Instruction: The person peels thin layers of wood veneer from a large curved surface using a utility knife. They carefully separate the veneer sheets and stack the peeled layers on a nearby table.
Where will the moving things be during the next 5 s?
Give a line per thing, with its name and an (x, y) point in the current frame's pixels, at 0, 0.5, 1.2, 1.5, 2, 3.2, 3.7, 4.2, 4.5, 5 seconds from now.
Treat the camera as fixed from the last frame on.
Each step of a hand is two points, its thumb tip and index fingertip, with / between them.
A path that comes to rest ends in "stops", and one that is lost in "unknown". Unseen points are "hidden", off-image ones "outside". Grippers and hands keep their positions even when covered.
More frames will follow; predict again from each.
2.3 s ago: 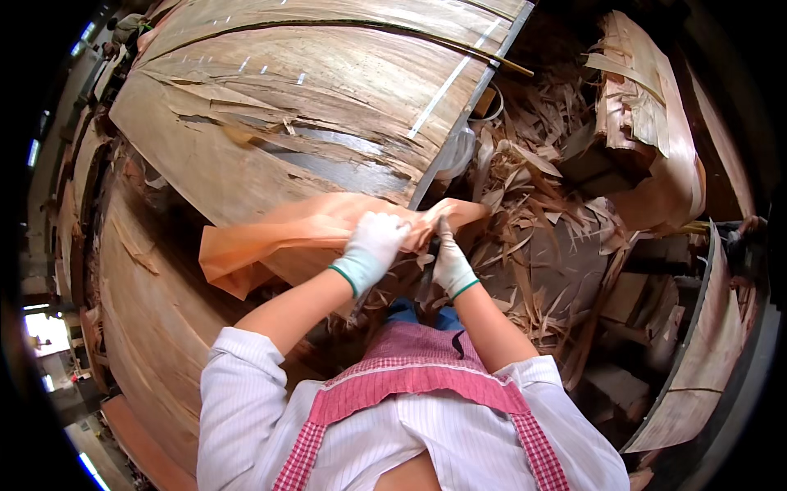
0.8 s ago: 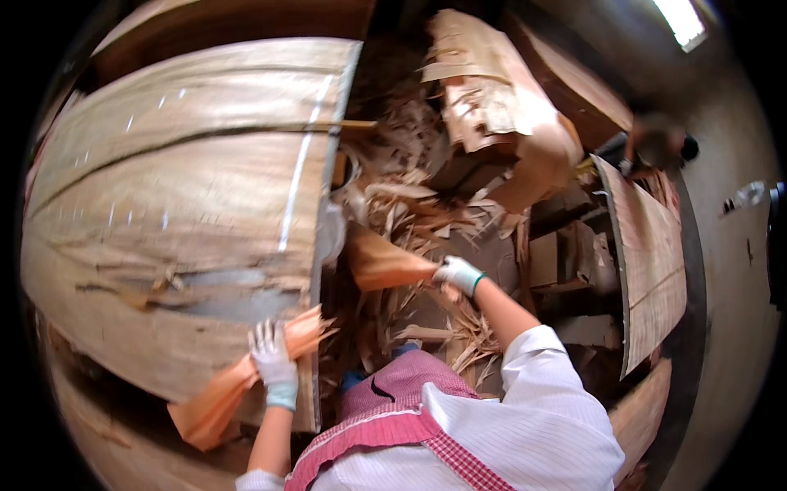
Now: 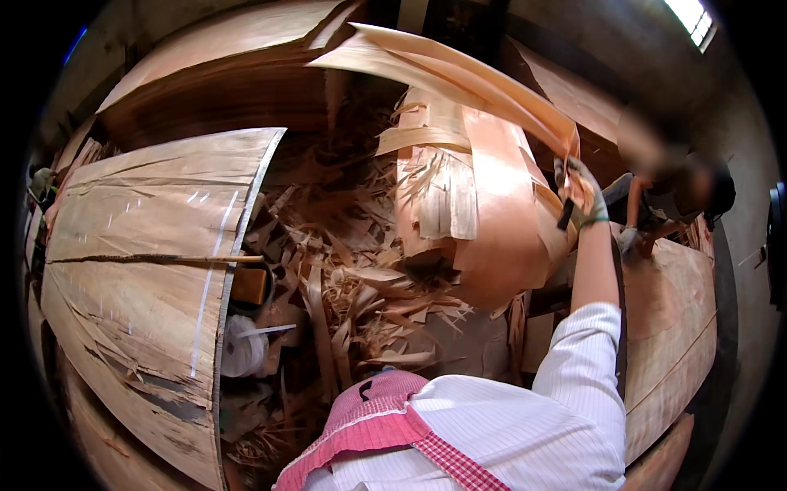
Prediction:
small dark utility knife: (566, 214) (551, 264) (490, 266) (278, 378) hidden hidden outside outside hidden hidden
large orange veneer sheet: hidden hidden outside outside hidden hidden hidden hidden hidden (78, 275)
folded orange veneer piece: (467, 83) (511, 188) (466, 137) stops
left hand: outside (174, 449)/(172, 449) outside unknown
right hand: (573, 164)/(563, 158) (550, 255)/(530, 261) (481, 217)/(477, 209) (280, 381)/(270, 374) unknown

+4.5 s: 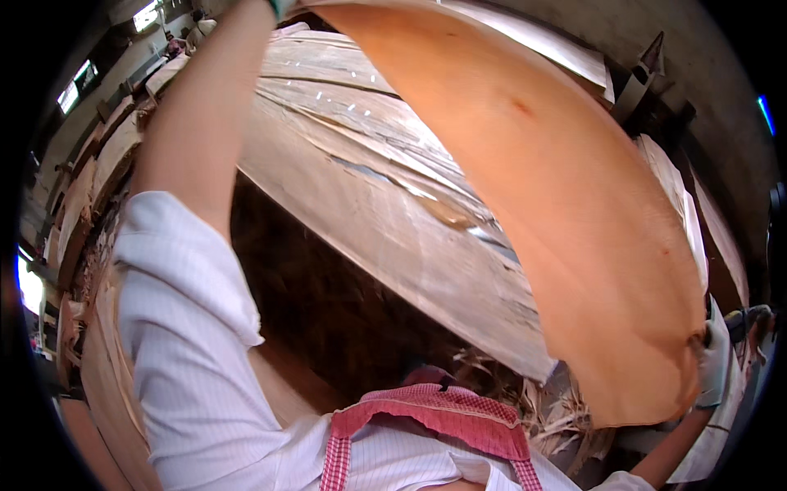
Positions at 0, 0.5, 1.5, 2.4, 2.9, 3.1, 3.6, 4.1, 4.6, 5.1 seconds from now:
small dark utility knife: hidden hidden (455, 277) (472, 304) (465, 302) (469, 302) (485, 328) (477, 311) (538, 356) (558, 328)
large orange veneer sheet: (559, 184) (530, 107) (406, 206) (413, 219) (418, 230) (419, 231) (386, 205) (400, 218) (429, 239) (436, 246)
left hand: outside (283, 1)/(288, 2) (274, 127)/(280, 131) (278, 138)/(281, 140) (274, 139)/(277, 142) (276, 140)/(279, 143) (280, 150)/(277, 152) (354, 160)/(355, 143) (438, 204)/(446, 185) (450, 223)/(459, 204)

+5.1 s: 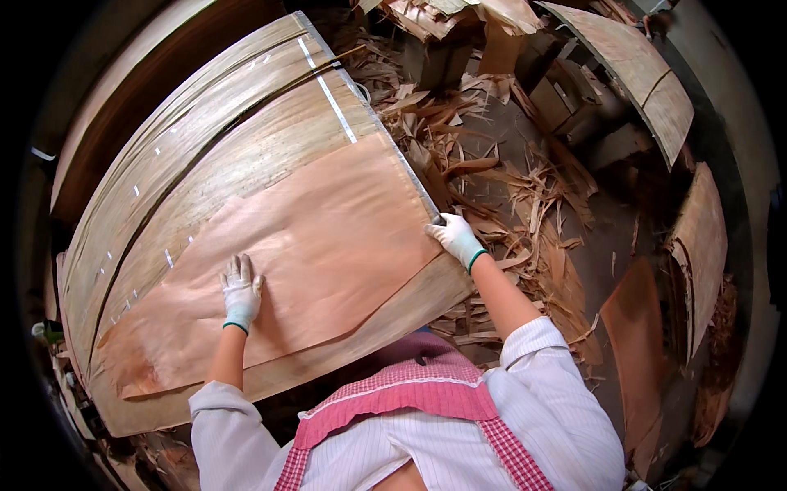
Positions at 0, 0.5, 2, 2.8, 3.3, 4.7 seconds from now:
small dark utility knife: (438, 221) (461, 218) (427, 205) hidden hidden (169, 319)
large orange veneer sheet: (289, 264) (281, 281) (281, 281) (281, 281) (281, 281) (199, 272)
left hand: (259, 276)/(244, 254) (388, 177)/(382, 163) (416, 204)/(409, 182) (410, 200)/(400, 180) (217, 288)/(208, 279) (130, 343)/(123, 335)
right hand: (426, 228)/(435, 230) (456, 222)/(456, 226) (426, 210)/(437, 216) (483, 148)/(490, 148) (517, 128)/(522, 128) (171, 322)/(166, 316)

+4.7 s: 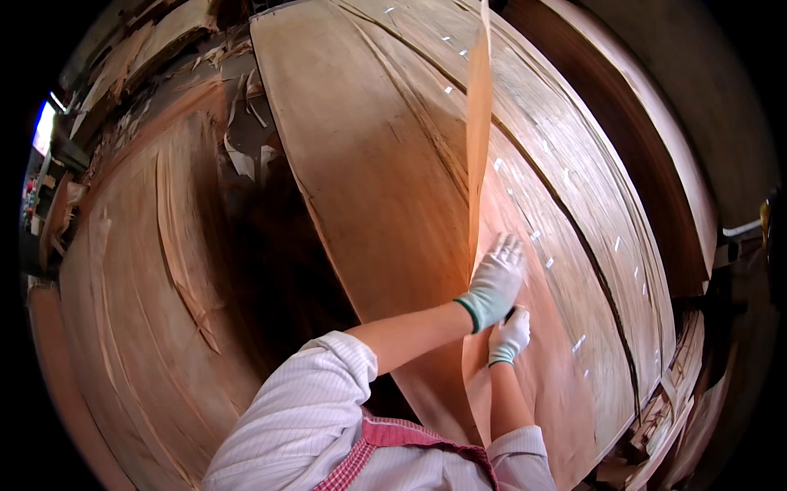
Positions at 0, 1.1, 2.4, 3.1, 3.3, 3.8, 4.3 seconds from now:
small dark utility knife: (509, 314) (519, 271) (479, 406) outside outside (509, 460) (574, 365)
large orange veneer sheet: (523, 313) (463, 272) (443, 338) stops
left hand: (512, 268)/(518, 244) (415, 115)/(418, 104) (480, 313)/(497, 305) (500, 425)/(515, 424) (504, 422)/(519, 420) (520, 415)/(533, 402) (426, 122)/(424, 102)
right hand: (503, 312)/(513, 310) (512, 276)/(516, 278) (474, 405)/(477, 409) outside outside (506, 469)/(512, 461) (571, 373)/(575, 370)

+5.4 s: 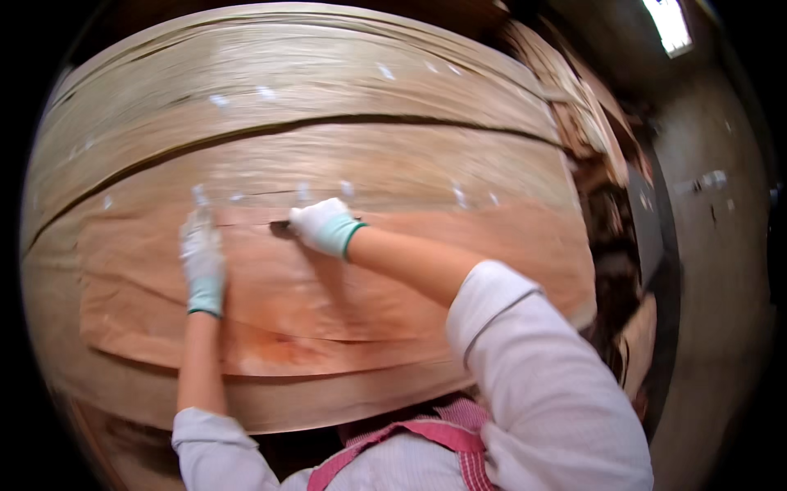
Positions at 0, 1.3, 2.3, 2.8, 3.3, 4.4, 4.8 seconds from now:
small dark utility knife: (282, 228) (589, 222) (519, 244) (521, 238) (520, 227) (527, 361) (540, 369)
thin narrow veneer strip: hidden hidden (565, 158) hidden outside outside outside
long tapered veneer strip with knots: (295, 356) (295, 356) (295, 356) (270, 302) (221, 288) (377, 368) (418, 360)
left hand: (215, 231)/(206, 207) (490, 221)/(487, 210) (482, 125)/(475, 119) outside outside unknown
right hand: (300, 223)/(308, 219) (591, 226)/(592, 229) (521, 250)/(525, 241) (523, 243)/(525, 237) (522, 236)/(525, 230) (524, 365)/(523, 362) (536, 376)/(531, 371)

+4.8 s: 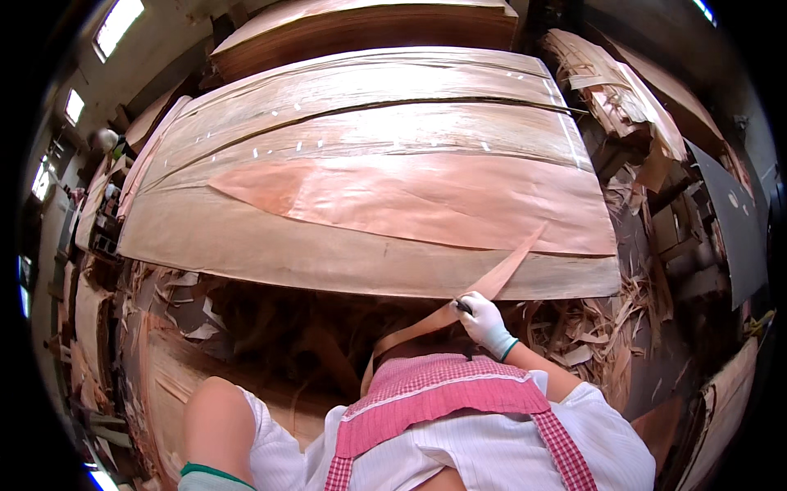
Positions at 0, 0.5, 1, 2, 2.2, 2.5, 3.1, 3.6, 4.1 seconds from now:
small dark utility knife: (462, 306) (455, 294) (453, 325) (345, 320) (343, 305) (560, 143) (725, 129) (690, 26) (607, 140)
long tapered veneer strip with knots: (412, 331) hidden hidden (339, 359) (402, 332) (499, 280) (601, 205) (621, 152) (462, 185)
right hand: (449, 308)/(452, 307) (455, 299)/(461, 291) (454, 330)/(448, 321) (347, 328)/(335, 317) (346, 319)/(344, 313) (541, 192)/(541, 171) (731, 148)/(723, 125) (698, 50)/(673, 25) (604, 147)/(604, 142)

